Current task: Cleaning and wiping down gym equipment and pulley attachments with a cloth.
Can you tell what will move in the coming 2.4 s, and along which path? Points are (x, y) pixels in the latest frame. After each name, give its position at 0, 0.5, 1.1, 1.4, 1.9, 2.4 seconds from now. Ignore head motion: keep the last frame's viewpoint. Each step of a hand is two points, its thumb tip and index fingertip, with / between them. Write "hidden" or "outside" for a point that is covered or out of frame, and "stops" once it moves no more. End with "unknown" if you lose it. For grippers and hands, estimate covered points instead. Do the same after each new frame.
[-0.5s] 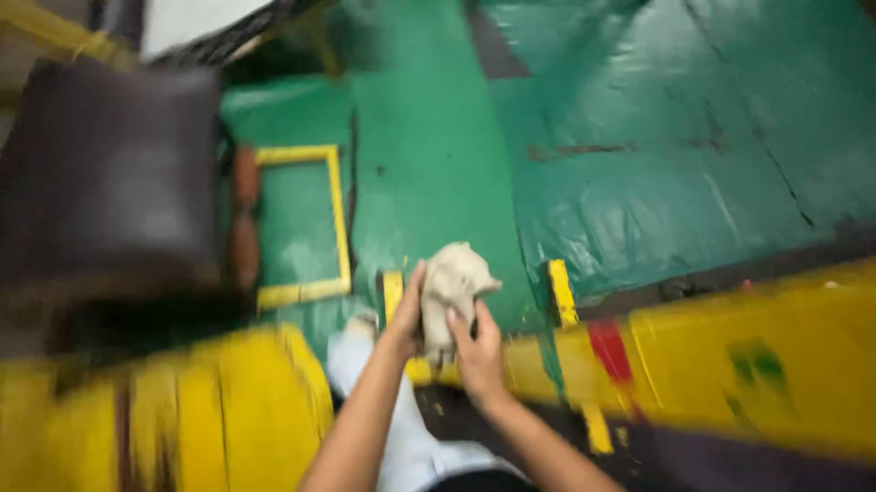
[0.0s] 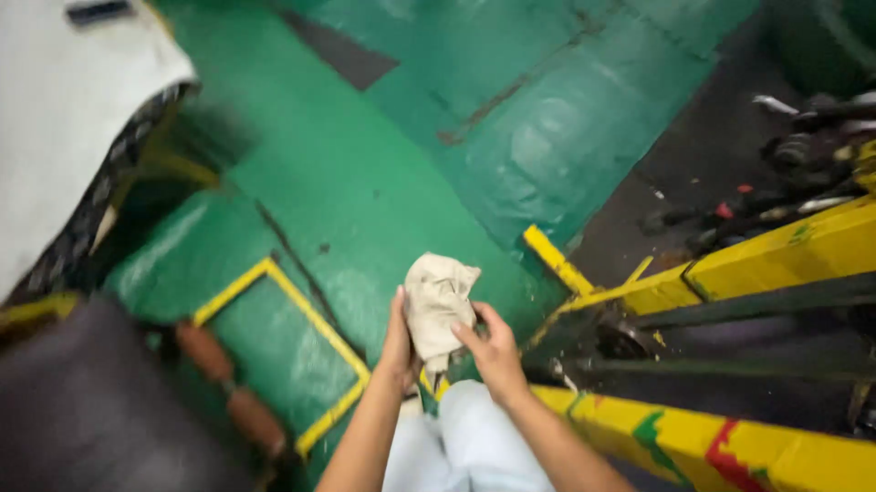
beige cleaning cloth: (438, 307) (469, 215) (569, 158) (674, 224) outside outside
left hand: (400, 295)/(439, 292) (461, 196)/(462, 193) (579, 144)/(576, 141) (694, 205)/(695, 210) outside outside
right hand: (453, 332)/(457, 318) (499, 228)/(494, 225) (612, 164)/(613, 177) (710, 241)/(684, 218) outside unknown

